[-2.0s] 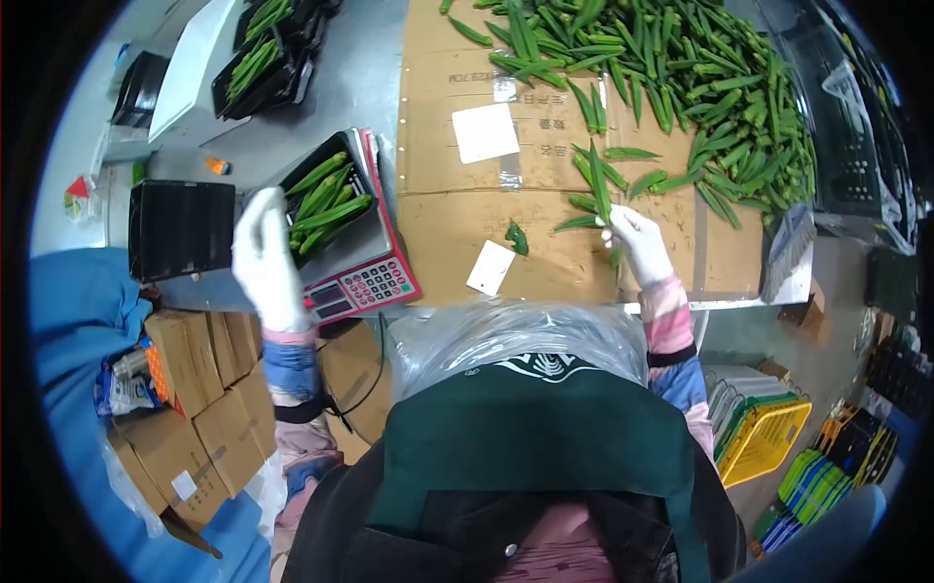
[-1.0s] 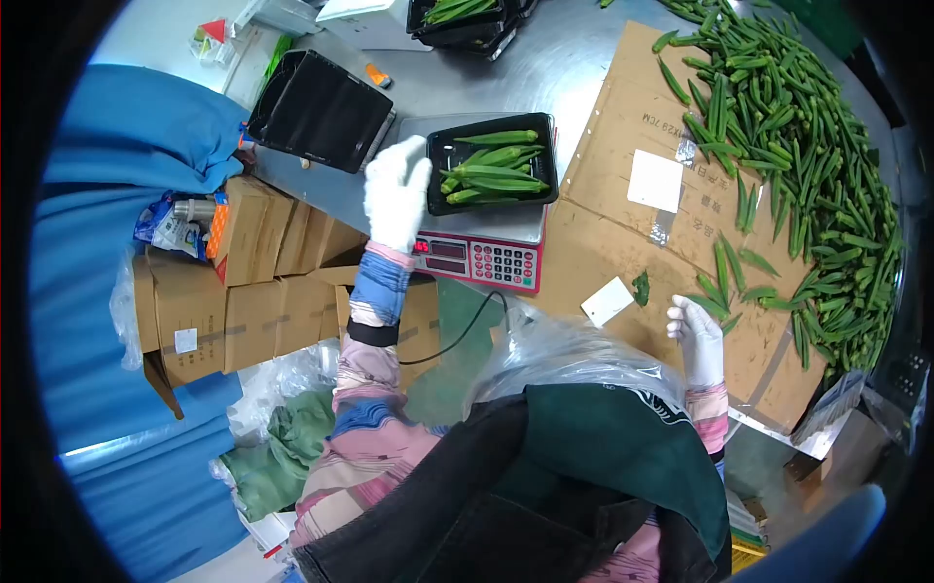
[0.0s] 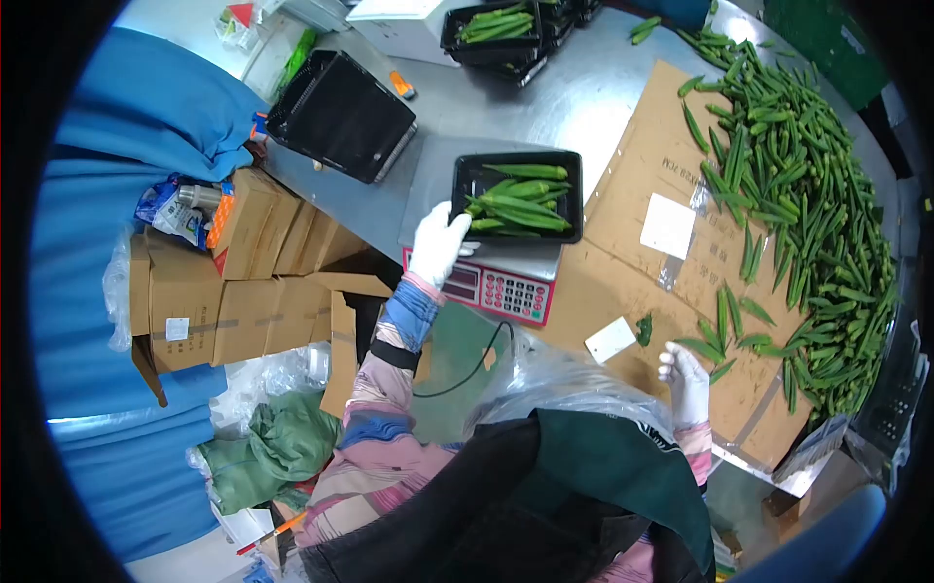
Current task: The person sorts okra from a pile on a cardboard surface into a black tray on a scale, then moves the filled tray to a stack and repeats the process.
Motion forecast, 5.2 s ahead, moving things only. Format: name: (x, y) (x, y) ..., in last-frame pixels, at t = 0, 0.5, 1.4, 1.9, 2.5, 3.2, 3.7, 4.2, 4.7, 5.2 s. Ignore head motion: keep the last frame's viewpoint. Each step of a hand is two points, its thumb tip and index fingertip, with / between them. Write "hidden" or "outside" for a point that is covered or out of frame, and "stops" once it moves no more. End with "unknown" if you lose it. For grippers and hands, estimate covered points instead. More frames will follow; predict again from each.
black tray of okra: (517, 198) (474, 102) stops
black plastic tray: hidden hidden (339, 119) (374, 66) (492, 174) stops
long okra pod: (527, 219) (476, 114) hidden hidden hidden hidden hidden hidden hidden hidden
light green okra pod: (722, 318) (722, 318) (722, 318) (722, 318) (762, 428) hidden hidden hidden hidden hidden
short okra pod: (708, 335) (708, 335) (708, 335) (708, 335) (708, 335) (735, 341) hidden hidden hidden hidden
heap of okra pods: hidden hidden hidden hidden hidden (826, 313) (826, 313) (826, 313) (814, 328) (767, 293)
left hand: (468, 217)/(469, 209) (423, 107)/(428, 102) (295, 105)/(294, 106) (371, 112)/(370, 104) (479, 222)/(475, 201) (726, 338)/(747, 333) (768, 261)/(773, 239) (854, 327)/(872, 300) (828, 342)/(849, 321) (754, 314)/(769, 280)
right hand: (681, 352)/(668, 345) (675, 349)/(662, 344) (686, 366)/(677, 359) (727, 378)/(726, 377) (746, 450)/(752, 447) (732, 346)/(738, 342) (782, 434)/(784, 436) (828, 388)/(817, 388) (826, 338)/(822, 329) (762, 324)/(749, 317)

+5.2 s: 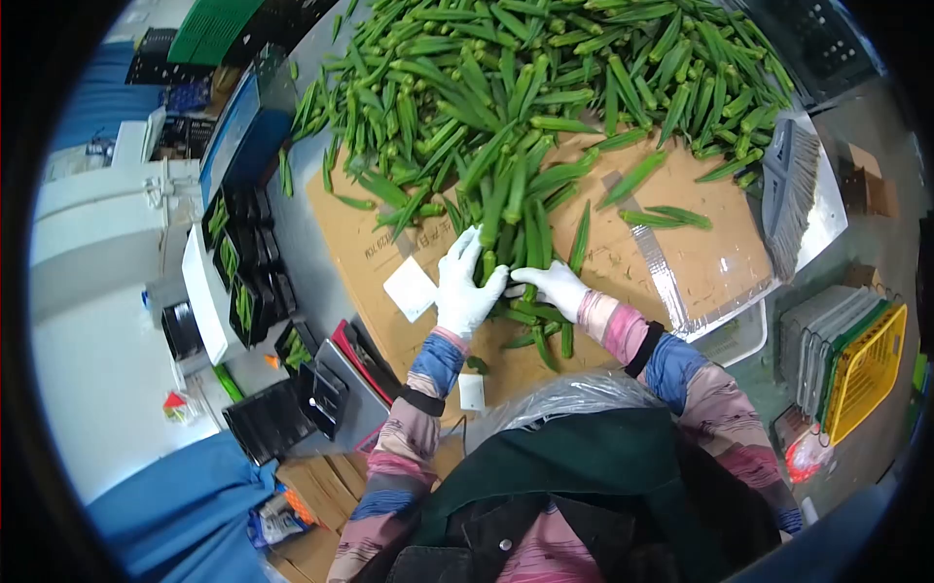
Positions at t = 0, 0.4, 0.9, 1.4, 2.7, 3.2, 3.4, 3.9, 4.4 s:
heap of okra pods: (514, 219) (499, 259) (524, 277) (536, 295) (528, 314) hidden hidden hidden hidden
curved okra pod: hidden hidden hidden hidden (444, 354) (444, 354) (444, 354) (435, 345) (418, 350)
left hand: (503, 272)/(479, 232) (423, 295)/(393, 278) (543, 323)/(538, 284) (490, 372)/(469, 331) (466, 385)/(464, 370) (462, 401)/(464, 393) (458, 406)/(459, 397) (440, 420)/(437, 410) (442, 427)/(437, 418)
right hand: (515, 271)/(510, 272) (618, 243)/(617, 245) (519, 264)/(514, 234) (621, 289)/(604, 258) (559, 375)/(553, 362) (488, 348)/(482, 342) (482, 350)/(482, 342) (456, 346)/(450, 336) (436, 352)/(427, 340)

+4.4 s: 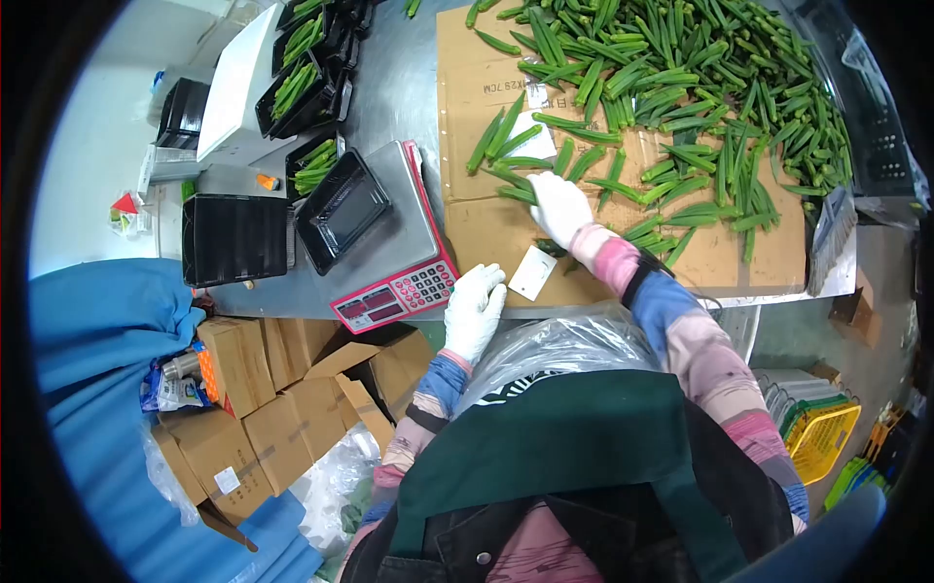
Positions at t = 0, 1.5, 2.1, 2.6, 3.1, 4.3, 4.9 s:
small white label: (533, 273) (529, 292) hidden hidden hidden (704, 338) (704, 338)
dark green leaf scrap: (550, 246) (523, 264) (552, 271) (577, 277) (544, 272) (535, 200) (535, 200)
curved okra pod: (517, 191) hidden (745, 317) hidden hidden hidden hidden
bunch of okra pods: hidden hidden hidden hidden (598, 258) (677, 282) (605, 236)
small bunch of okra pods: hidden hidden hidden hidden hidden (749, 247) (701, 275)
left hand: (502, 291)/(500, 277) (536, 275)/(532, 266) (625, 284)/(621, 290) (589, 275)/(572, 291) (557, 260)/(547, 279) (650, 300)/(654, 284) (610, 233)/(618, 225)
right hand: (536, 201)/(533, 185) (556, 161)/(555, 157) (748, 300)/(751, 295) (589, 170)/(586, 169) (695, 204)/(703, 193) (749, 265)/(751, 244) (715, 271)/(693, 257)

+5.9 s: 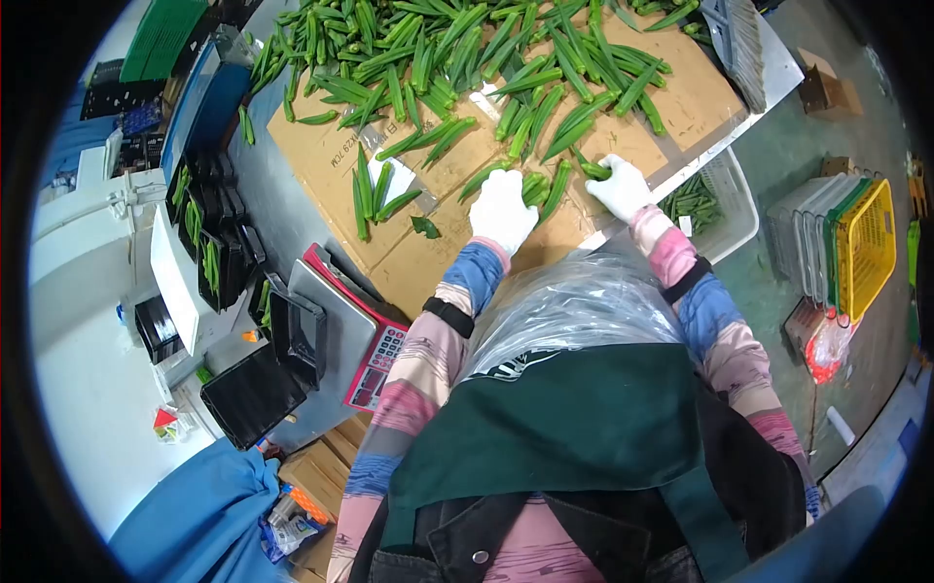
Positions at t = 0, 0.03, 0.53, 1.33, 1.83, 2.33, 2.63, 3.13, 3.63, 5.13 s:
bunch of okra pods: (530, 189) (529, 189) (564, 188) (520, 188) (474, 180) (396, 180) (375, 168) (384, 207) (448, 224) (629, 182)
small bunch of okra pods: (593, 169) (596, 170) (638, 98) (684, 134) (579, 149) (565, 169) (562, 165) (544, 182) (498, 214) (719, 136)
left hand: (534, 207)/(513, 178) (532, 209)/(512, 180) (568, 210)/(551, 184) (521, 198)/(511, 180) (464, 190)/(459, 171) (384, 194)/(384, 184) (382, 174)/(362, 170) (375, 206)/(394, 186) (391, 216)/(437, 197) (634, 216)/(614, 171)
right hand: (590, 184)/(600, 170) (594, 186)/(602, 173) (630, 94)/(650, 98) (684, 131)/(671, 126) (596, 155)/(589, 135) (572, 188)/(575, 164) (569, 188)/(573, 160) (535, 185)/(525, 182) (482, 214)/(471, 203) (704, 138)/(706, 112)

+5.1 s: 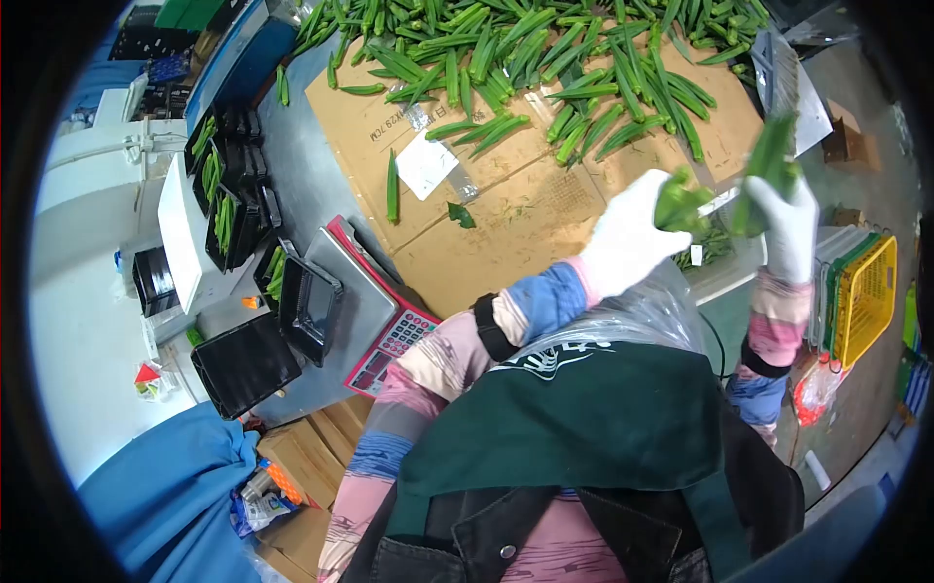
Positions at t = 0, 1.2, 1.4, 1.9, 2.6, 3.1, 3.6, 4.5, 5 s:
bunch of okra pods: (680, 203) (595, 192) (575, 194) (474, 210) (466, 197) (269, 302) (312, 309) stops
small bunch of okra pods: (766, 175) (628, 184) hidden hidden hidden hidden hidden hidden hidden
pointed okra pod: (393, 187) (393, 187) (393, 187) (393, 187) (393, 187) (393, 187) (393, 187) (399, 200) (403, 208)
green okra pod: (483, 130) (483, 130) (483, 130) (483, 130) (483, 130) (483, 130) (483, 130) (492, 126) (415, 178)
left hand: (684, 234)/(671, 190) (605, 171)/(609, 153) (577, 176)/(592, 164) (431, 187)/(482, 154) (426, 175)/(458, 156) (274, 286)/(256, 275) (383, 201)/(362, 189) (492, 146)/(478, 138) (409, 214)/(406, 213)
right hand: (754, 175)/(756, 152) (623, 203)/(636, 169) (579, 235)/(569, 189) (624, 180)/(601, 169) (575, 248)/(574, 238) (679, 221)/(679, 208) (609, 193)/(613, 201) stops

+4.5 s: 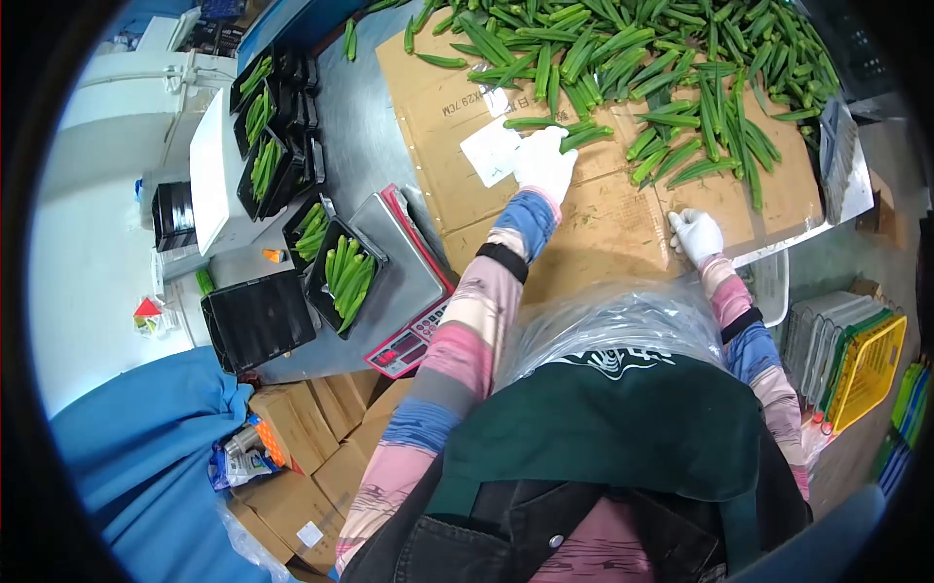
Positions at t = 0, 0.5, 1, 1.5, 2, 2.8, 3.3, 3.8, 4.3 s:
pointed okra pod: (469, 182) (475, 192) (281, 319) (327, 279) (340, 278) hidden hidden hidden hidden
green okra pod: (575, 130) (498, 165) (338, 261) (338, 261) (338, 261) hidden hidden hidden hidden
pale green okra pod: (649, 165) (649, 165) (649, 165) (649, 165) (649, 165) (649, 165) (649, 165) (647, 161) (643, 195)
left hand: (574, 151)/(560, 138) (489, 201)/(483, 199) (294, 319)/(285, 312) (312, 303)/(287, 286) (292, 345)/(283, 329) (325, 331)/(315, 323) (338, 322)/(335, 314) (325, 318)/(309, 315) (361, 279)/(344, 265)
right hand: (669, 215)/(674, 233) (671, 215)/(675, 231) (673, 212)/(678, 229) (675, 211)/(679, 229) (675, 209)/(679, 227) (673, 210)/(672, 223) (691, 169)/(690, 179) (630, 177)/(635, 191) (650, 227)/(635, 225)

